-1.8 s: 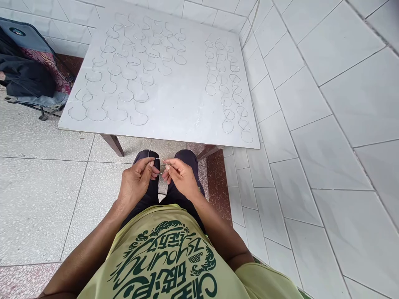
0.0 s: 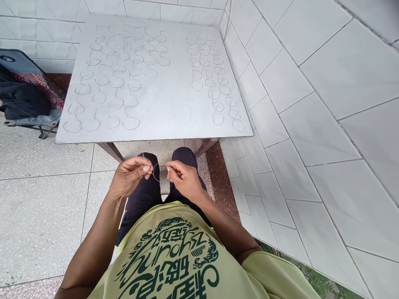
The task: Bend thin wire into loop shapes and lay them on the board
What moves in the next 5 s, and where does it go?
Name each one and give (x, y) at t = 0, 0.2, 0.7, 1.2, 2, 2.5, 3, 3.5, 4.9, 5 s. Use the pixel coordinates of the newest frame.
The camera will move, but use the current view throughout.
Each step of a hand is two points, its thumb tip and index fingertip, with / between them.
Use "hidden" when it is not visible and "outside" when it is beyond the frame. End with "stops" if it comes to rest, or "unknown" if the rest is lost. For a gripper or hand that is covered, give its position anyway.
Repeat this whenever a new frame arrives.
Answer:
thin wire loop: (157, 170) (157, 170) (162, 167) (185, 132) (198, 92) (200, 92) (199, 96) stops
thin wire loop: (164, 59) (164, 59) (164, 59) (164, 59) (164, 59) (164, 59) (164, 59) (164, 59) (168, 143) (163, 150)
left hand: (151, 169)/(149, 166) (150, 168)/(148, 165) (148, 165)/(156, 166) (152, 176)/(152, 179) (150, 175)/(151, 175) (150, 175)/(151, 175) (149, 177)/(151, 177) (148, 175)/(151, 175) (151, 166)/(152, 164) (153, 160)/(153, 155)
right hand: (169, 170)/(164, 168) (170, 169)/(165, 167) (175, 165)/(170, 163) (194, 134)/(191, 133) (203, 97)/(202, 96) (209, 94)/(206, 96) (178, 108)/(174, 112) (158, 71)/(158, 62) (176, 142)/(171, 144) (173, 146)/(171, 150)

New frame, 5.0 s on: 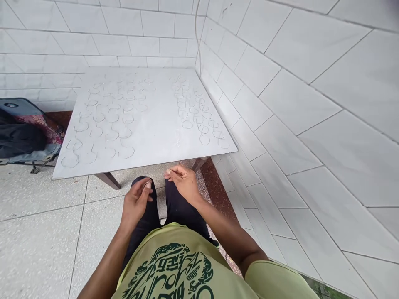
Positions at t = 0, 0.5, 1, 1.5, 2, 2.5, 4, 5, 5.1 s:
thin wire loop: (159, 176) (148, 186) (147, 192) (147, 194) (147, 216) (149, 218) (150, 211) (141, 203) (141, 203)
left hand: (150, 186)/(150, 181) (147, 191)/(149, 184) (146, 188)/(148, 184) (151, 191)/(153, 186) (156, 213)/(157, 212) (154, 216)/(153, 217) (149, 206)/(151, 207) (141, 201)/(144, 198) (140, 200)/(143, 198)
right hand: (168, 171)/(166, 175) (162, 185)/(167, 194) (159, 191)/(166, 198) (157, 195)/(165, 202) (160, 198)/(148, 202) (159, 205)/(165, 205) (161, 193)/(157, 188) (146, 210)/(148, 217) (146, 210)/(149, 218)

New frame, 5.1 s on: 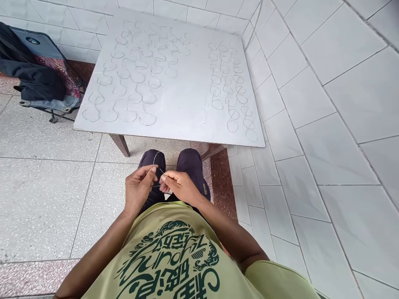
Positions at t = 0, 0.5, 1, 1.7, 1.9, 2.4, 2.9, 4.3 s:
thin wire loop: (158, 170) (162, 175) (164, 175) (161, 179) (163, 181) (165, 181) (170, 186) (167, 170)
left hand: (156, 168)/(158, 167) (159, 174)/(163, 173) (163, 175)/(165, 176) (154, 173)/(155, 181) (157, 175)/(159, 181) (162, 179)/(163, 175) (167, 185)/(170, 183) (163, 172)/(163, 168)
right hand: (160, 178)/(160, 186) (167, 157)/(161, 165) (166, 157)/(164, 165) (169, 171)/(172, 185) (165, 175)/(172, 187) (166, 176)/(175, 183) (168, 180)/(177, 186) (174, 172)/(175, 180)

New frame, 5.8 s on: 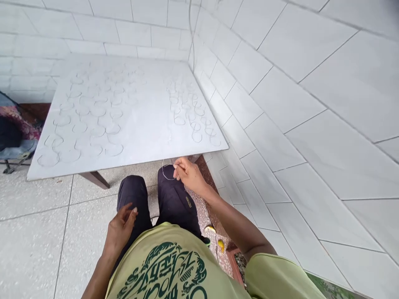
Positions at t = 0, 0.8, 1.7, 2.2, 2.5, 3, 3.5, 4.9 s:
thin wire loop: (170, 169) (181, 129) (182, 134) stops
thin wire loop: (114, 148) (114, 148) (113, 151) (123, 160) (128, 185) (131, 197) (132, 197) (137, 203)
left hand: (137, 210)/(133, 204) (136, 207)/(134, 205) (131, 210)/(134, 208) (132, 208)/(135, 207) (124, 194)/(125, 186) (127, 193)/(130, 186) (130, 198)/(135, 195) (139, 212)/(148, 207)
right hand: (175, 165)/(175, 166) (187, 129)/(186, 126) (119, 168)/(115, 154) (133, 168)/(127, 168) (135, 177)/(134, 180) (137, 194)/(137, 202) (139, 202)/(143, 211) (148, 189)/(144, 194)

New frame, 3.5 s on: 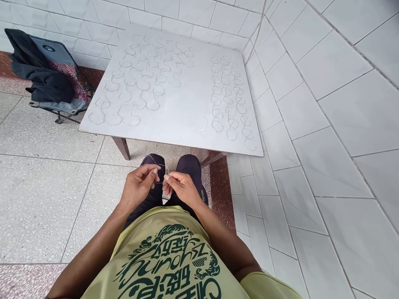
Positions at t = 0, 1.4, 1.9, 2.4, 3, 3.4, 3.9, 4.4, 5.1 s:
thin wire loop: (159, 169) (163, 176) (167, 195) (168, 189) (161, 179) (163, 184) (163, 188) (164, 184) (162, 184)
left hand: (157, 170)/(161, 169) (163, 184)/(170, 183) (163, 190)/(167, 200) (162, 182)/(170, 187) (159, 178)/(165, 176) (159, 187)/(164, 194) (160, 189)/(165, 189) (161, 189)/(168, 183) (161, 186)/(163, 179)
right hand: (164, 175)/(164, 186) (177, 166)/(170, 171) (171, 178)/(168, 179) (171, 167)/(171, 166) (173, 186)/(164, 194) (178, 183)/(178, 196) (176, 184)/(179, 199) (173, 182)/(173, 195) (170, 182)/(170, 194)

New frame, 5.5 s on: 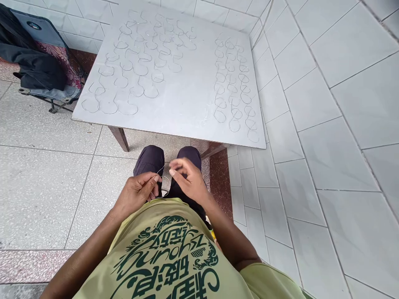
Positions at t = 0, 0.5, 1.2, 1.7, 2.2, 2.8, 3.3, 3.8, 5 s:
thin wire loop: (161, 178) (163, 185) (162, 188) (159, 174) (163, 168) (177, 161) (179, 160) (172, 168) (175, 160)
left hand: (159, 179)/(162, 183) (160, 183)/(162, 190) (159, 186)/(161, 193) (154, 168)/(158, 171) (158, 170)/(158, 164) unknown
right hand: (169, 173)/(168, 168) (167, 177)/(166, 179) (167, 179)/(159, 183) (167, 172)/(166, 177) (172, 166)/(173, 175) (184, 163)/(183, 170) (188, 164)/(185, 173) (181, 164)/(178, 176) (186, 155)/(184, 162)

